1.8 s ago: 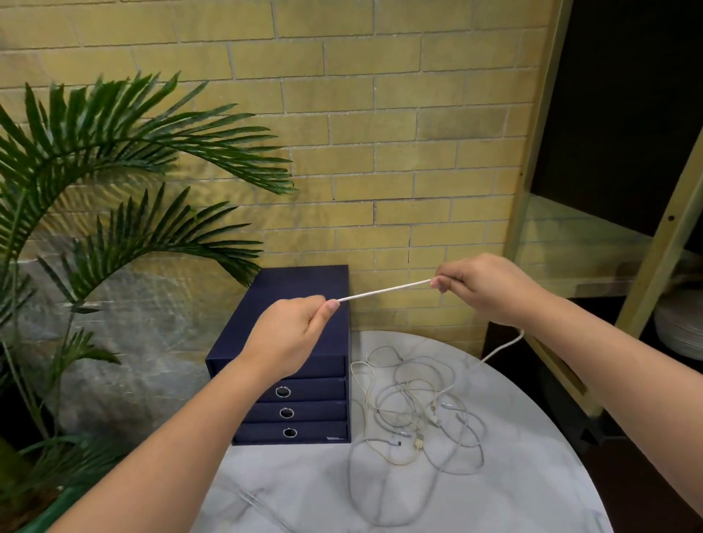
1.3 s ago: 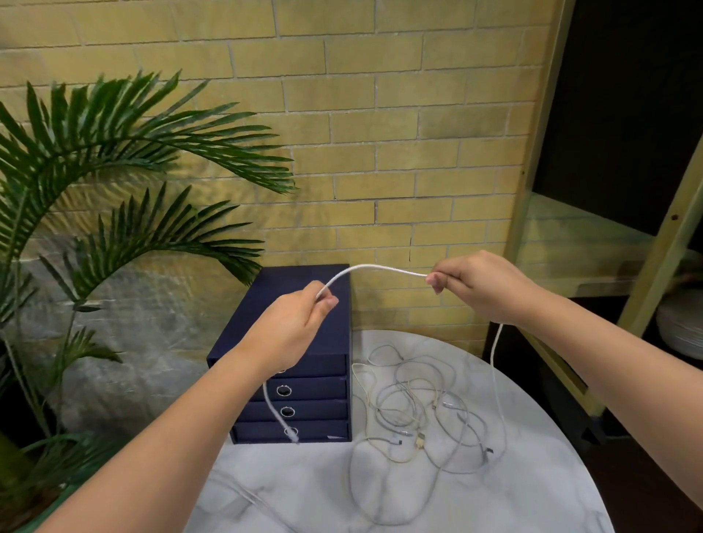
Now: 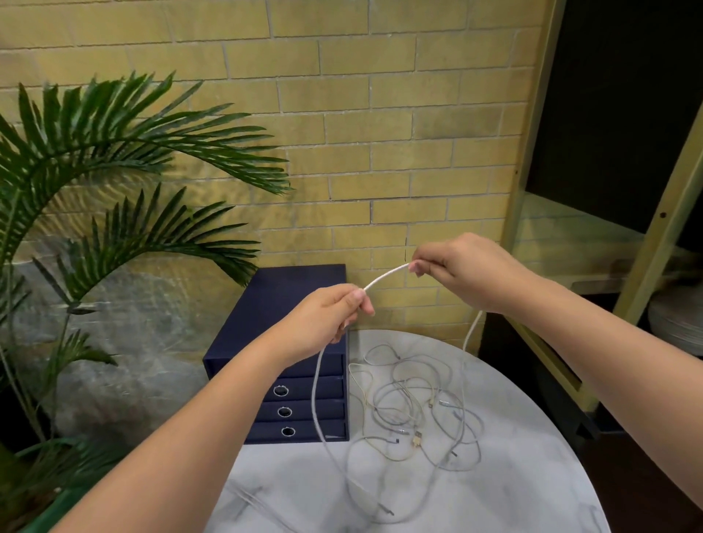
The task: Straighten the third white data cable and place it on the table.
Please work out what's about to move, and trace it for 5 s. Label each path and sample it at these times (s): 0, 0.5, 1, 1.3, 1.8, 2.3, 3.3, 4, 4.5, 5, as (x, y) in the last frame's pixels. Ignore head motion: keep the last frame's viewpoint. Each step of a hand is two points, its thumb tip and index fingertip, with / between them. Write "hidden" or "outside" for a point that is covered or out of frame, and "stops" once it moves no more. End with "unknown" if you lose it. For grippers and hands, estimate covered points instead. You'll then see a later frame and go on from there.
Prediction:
white data cable: (390, 271) (380, 287) (376, 297) (380, 315) (377, 282) (374, 262) (381, 271) (341, 287) (333, 307) (376, 296)
left hand: (358, 289)/(371, 315) (332, 348)/(342, 373) (295, 400)/(290, 428) (292, 427)/(282, 454) (319, 436)/(317, 418) (364, 261)/(370, 289) (371, 269)/(365, 291) (274, 277)/(276, 301) (291, 322)/(284, 323) (359, 287)/(351, 315)
right hand: (410, 260)/(414, 269) (402, 245)/(407, 252) (431, 218)/(436, 225) (448, 224)/(456, 234) (411, 232)/(418, 244) (378, 255)/(384, 266) (390, 266)/(400, 278) (428, 292)/(437, 306) (432, 289)/(442, 304) (390, 294)/(400, 307)

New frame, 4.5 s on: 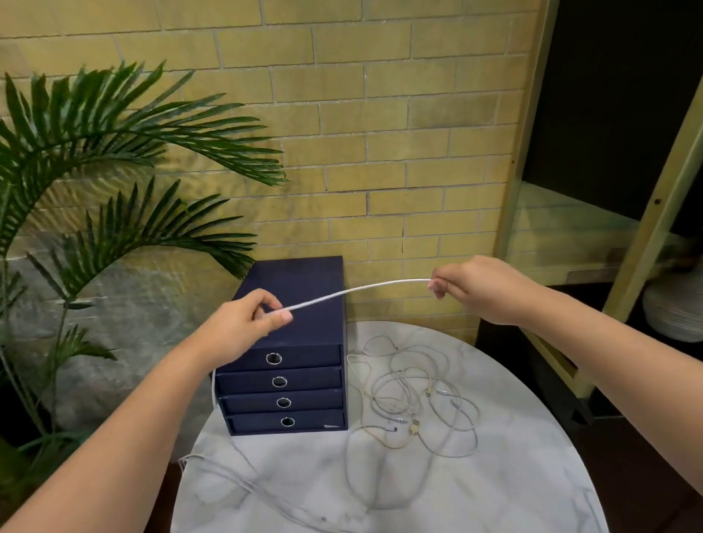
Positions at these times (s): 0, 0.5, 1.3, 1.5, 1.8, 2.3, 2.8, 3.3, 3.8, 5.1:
white data cable: (330, 297) (372, 285) (383, 307) (373, 308) (365, 320) (379, 321) (375, 390) (419, 491) outside outside
left hand: (288, 313)/(281, 314) (355, 276)/(347, 305) (374, 303)/(370, 325) (352, 300)/(348, 323) (346, 308)/(343, 329) (370, 317)/(373, 332) (333, 381)/(338, 400) (318, 473)/(320, 483) (347, 524)/(353, 529) (317, 521)/(316, 522)
right hand: (428, 278)/(438, 293) (386, 283)/(396, 296) (393, 309)/(403, 320) (414, 317)/(408, 326) (415, 325)/(402, 332) (401, 314)/(407, 327) (470, 392)/(459, 394) (596, 523)/(593, 515) outside outside

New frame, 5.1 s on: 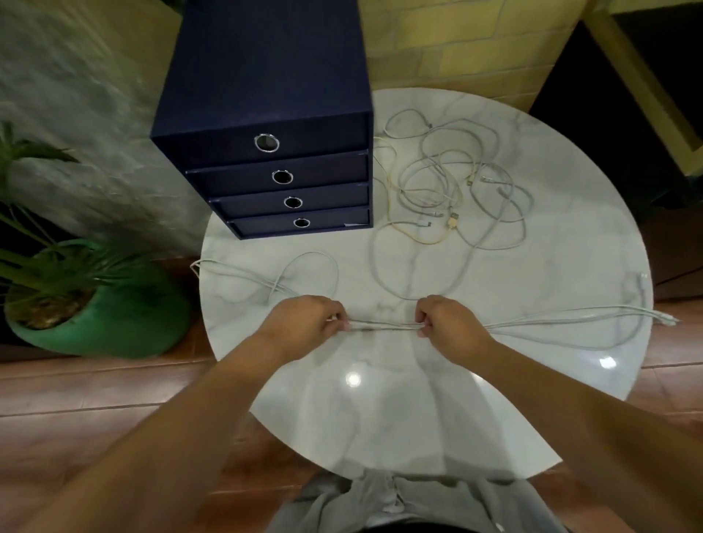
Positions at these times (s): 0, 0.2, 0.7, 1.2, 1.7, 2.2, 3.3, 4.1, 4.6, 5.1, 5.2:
white data cable: (379, 325) (360, 319) (367, 318) (367, 316) (377, 319) (368, 314) (342, 312) (316, 301) (323, 301) stops
pair of white data cables: (384, 326) (384, 326) (384, 326) (384, 326) (384, 323) (374, 319) (349, 313) (324, 300) stops
left hand: (347, 316)/(346, 315) (267, 287)/(262, 293) (203, 252)/(213, 230) (227, 289)/(219, 271) (218, 257)/(204, 249) (190, 243)/(186, 236) (95, 184)/(140, 217) (49, 144)/(97, 149) (4, 119)/(51, 142) outside/(43, 157) (12, 115)/(49, 158)

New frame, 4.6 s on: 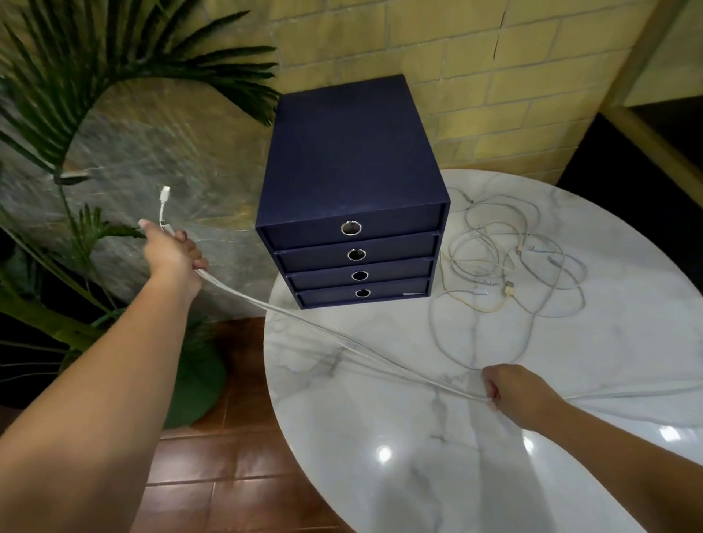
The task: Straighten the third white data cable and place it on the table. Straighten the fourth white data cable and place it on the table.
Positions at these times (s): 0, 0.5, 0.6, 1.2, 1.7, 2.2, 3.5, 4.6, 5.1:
white data cable: (412, 376) (414, 380) (411, 378) (427, 378) (450, 383) (513, 404) stops
thick white data cable: (518, 357) (518, 357) (518, 357) (518, 357) (518, 357) (497, 365) outside outside outside
pair of white data cables: (412, 375) (414, 379) (411, 376) (428, 376) (450, 382) (515, 405) stops
left hand: (147, 218)/(182, 234) (148, 211)/(176, 248) (155, 215)/(179, 247) (241, 253)/(215, 250) (335, 337)/(346, 335) (430, 351)/(443, 342) (526, 178)/(556, 193) (610, 150)/(600, 169) (669, 160)/(694, 161)
right hand: (497, 400)/(498, 398) (498, 401)/(498, 400) (498, 400)/(497, 399) (500, 399)/(499, 396) (493, 401)/(493, 397) (516, 362)/(509, 349) outside (671, 153)/(657, 168) outside

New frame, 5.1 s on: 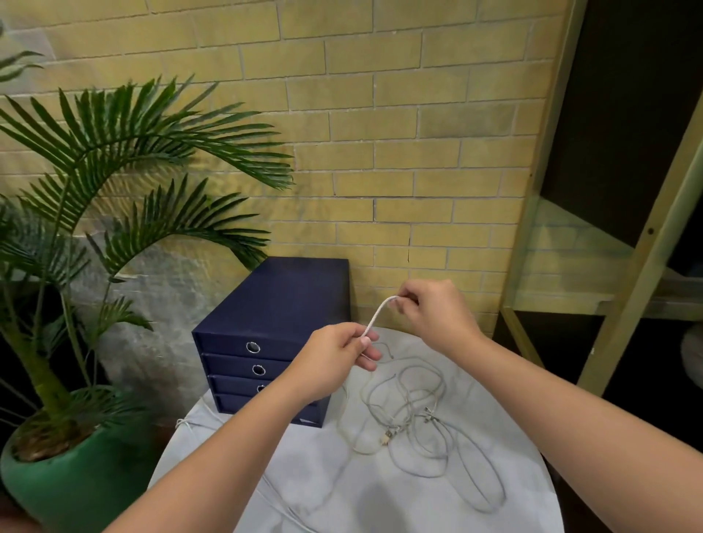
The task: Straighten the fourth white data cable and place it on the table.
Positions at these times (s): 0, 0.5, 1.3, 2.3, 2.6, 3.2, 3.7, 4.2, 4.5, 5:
thick white data cable: (382, 304) (373, 314) (376, 324) (383, 305) (382, 313) (378, 320) (377, 306) (385, 297) (385, 294) (372, 325)
left hand: (362, 336)/(377, 339) (370, 348)/(371, 332) (356, 324)/(357, 334) (328, 346)/(325, 356) (365, 315)/(369, 330) (307, 340)/(310, 366) (339, 348)/(334, 359) (323, 303)/(331, 319) (354, 301)/(363, 311) (353, 315)/(368, 322)
right hand: (393, 296)/(395, 304) (382, 316)/(385, 310) (392, 322)/(389, 327) (418, 297)/(432, 309) (392, 309)/(402, 320) (413, 306)/(424, 314) (402, 297)/(411, 304) (430, 297)/(431, 307) (402, 302)/(404, 307) (386, 326)/(382, 330)

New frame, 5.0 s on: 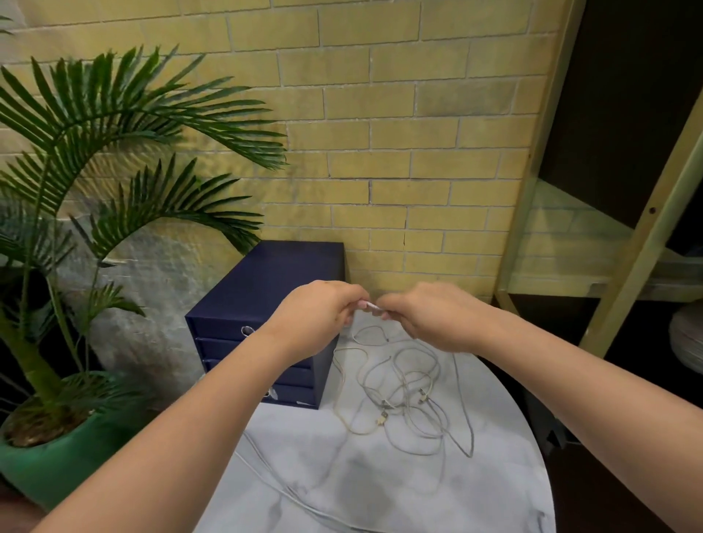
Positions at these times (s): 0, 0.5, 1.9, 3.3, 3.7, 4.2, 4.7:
thick white data cable: (371, 307) (378, 299) (385, 279) (391, 275) (397, 293) (395, 291) (392, 297)
left hand: (352, 297)/(367, 304) (318, 299)/(323, 306) (353, 283)/(353, 296) (332, 272)/(348, 281) (384, 298)/(383, 296) (383, 277)/(374, 296) (374, 296)/(371, 299)
right hand: (385, 308)/(380, 312) (426, 297)/(430, 312) (412, 271)/(410, 284) (447, 275)/(447, 287) (425, 288)/(426, 302) (406, 296)/(407, 313) (423, 300)/(424, 319)

